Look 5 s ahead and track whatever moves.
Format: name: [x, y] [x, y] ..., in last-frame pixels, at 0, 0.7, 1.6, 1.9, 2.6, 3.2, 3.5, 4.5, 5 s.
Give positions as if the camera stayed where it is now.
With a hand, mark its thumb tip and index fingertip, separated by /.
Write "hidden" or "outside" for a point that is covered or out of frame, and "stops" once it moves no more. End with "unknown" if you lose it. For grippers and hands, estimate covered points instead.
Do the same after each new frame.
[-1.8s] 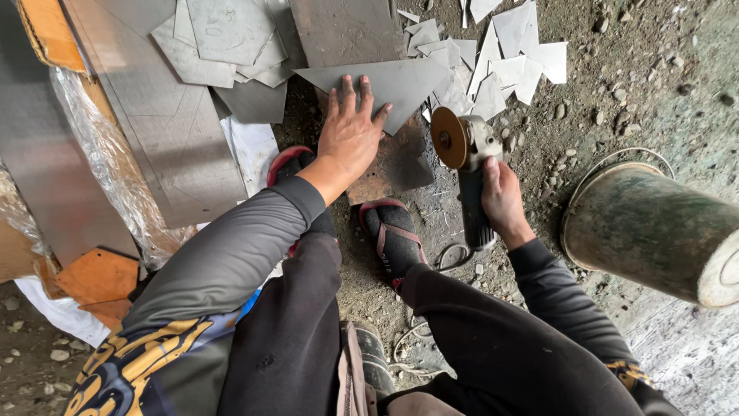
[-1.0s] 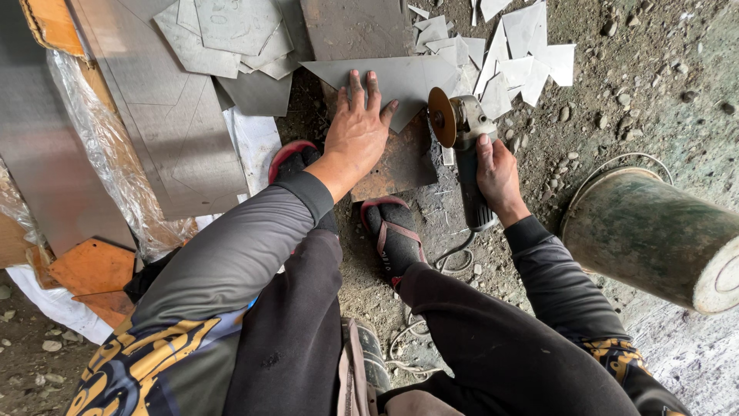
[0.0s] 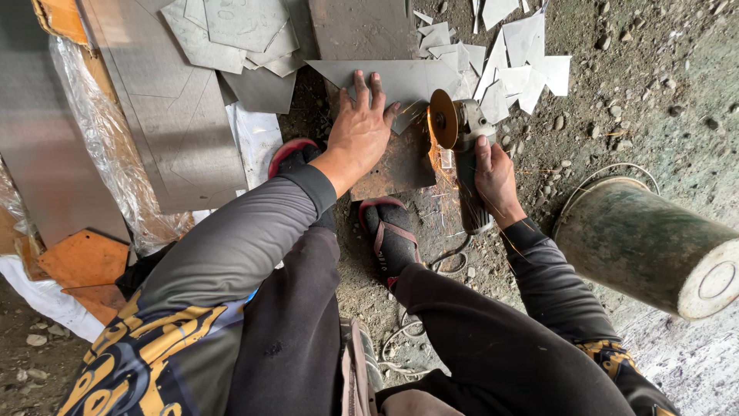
angle grinder with brown disc: [466, 149] [468, 143] [468, 140] [468, 142] [467, 140] [468, 135] [468, 136] [468, 132] [470, 126]
right hand: [483, 138]/[475, 156] [483, 133]/[478, 155] [483, 130]/[475, 153] [482, 131]/[477, 155] [480, 129]/[475, 148] [482, 124]/[473, 141] [482, 125]/[474, 144] [481, 120]/[477, 146] [483, 113]/[480, 139]

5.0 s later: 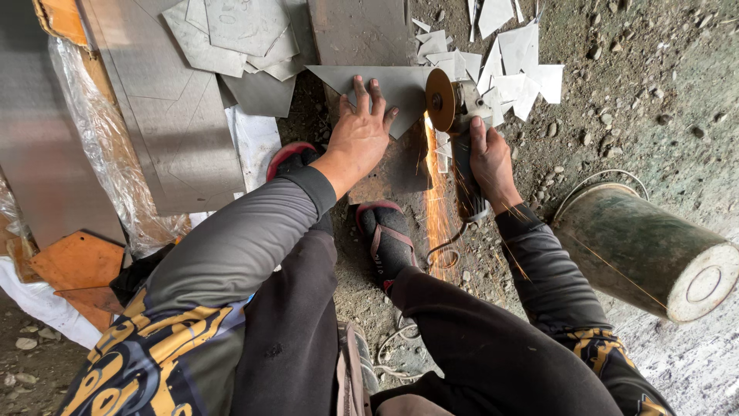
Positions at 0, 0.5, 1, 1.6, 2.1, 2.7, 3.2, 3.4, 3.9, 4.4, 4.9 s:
right hand: [477, 120]/[474, 144] [474, 133]/[473, 160] [473, 131]/[469, 154] [474, 125]/[471, 148] [474, 124]/[469, 149] [475, 118]/[470, 143] [475, 117]/[468, 142] [473, 118]/[469, 142] [474, 113]/[474, 140] [474, 111]/[472, 136] [476, 108]/[471, 133]

